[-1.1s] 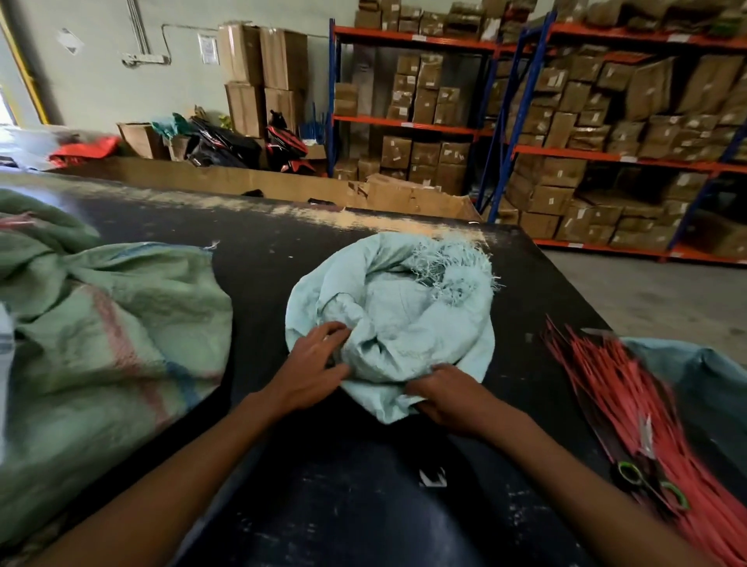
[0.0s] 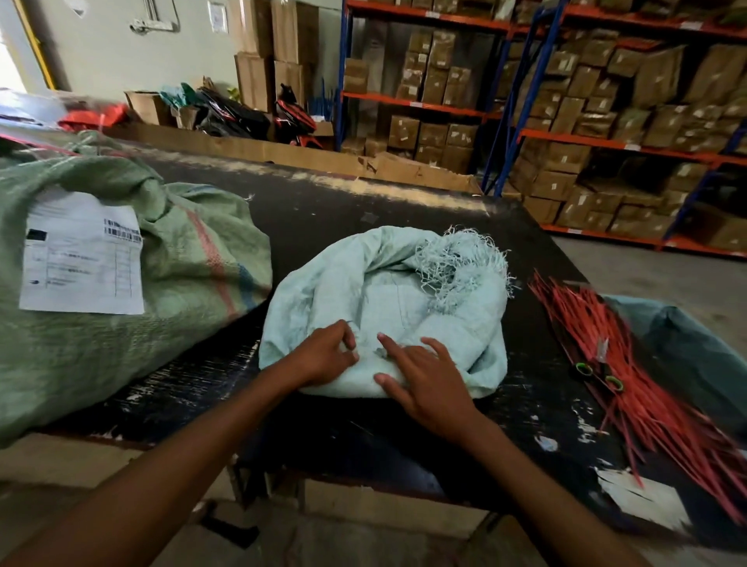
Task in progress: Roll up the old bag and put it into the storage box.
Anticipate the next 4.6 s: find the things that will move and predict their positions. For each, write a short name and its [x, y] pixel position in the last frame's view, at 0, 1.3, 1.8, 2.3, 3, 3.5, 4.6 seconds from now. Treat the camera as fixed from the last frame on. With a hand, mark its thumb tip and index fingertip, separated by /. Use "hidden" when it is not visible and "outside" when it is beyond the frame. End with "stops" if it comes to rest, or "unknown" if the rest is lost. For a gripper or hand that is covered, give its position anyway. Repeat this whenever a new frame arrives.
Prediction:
light blue woven sack: [388, 310] [375, 311] [373, 316] [384, 326] [376, 355] [371, 354] [381, 327]
left hand: [359, 350]/[352, 345] [355, 332]/[345, 342] [373, 337]/[346, 354] [382, 354]/[372, 347] [377, 381]/[360, 375] [374, 385]/[361, 360] [387, 318]/[373, 308]
right hand: [378, 374]/[381, 340] [375, 354]/[385, 348] [381, 334]/[394, 344] [389, 335]/[404, 348] [383, 353]/[393, 370] [384, 346]/[412, 372] [392, 358]/[384, 295]

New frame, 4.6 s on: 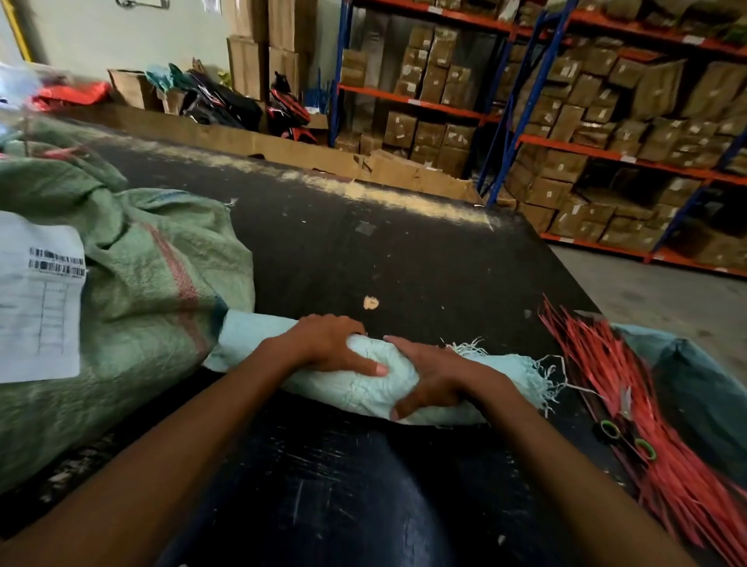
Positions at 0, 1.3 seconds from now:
light blue woven sack: [379, 374] [723, 370]
left hand: [389, 369]/[370, 347] outside
right hand: [391, 417]/[384, 333] [720, 403]/[746, 381]

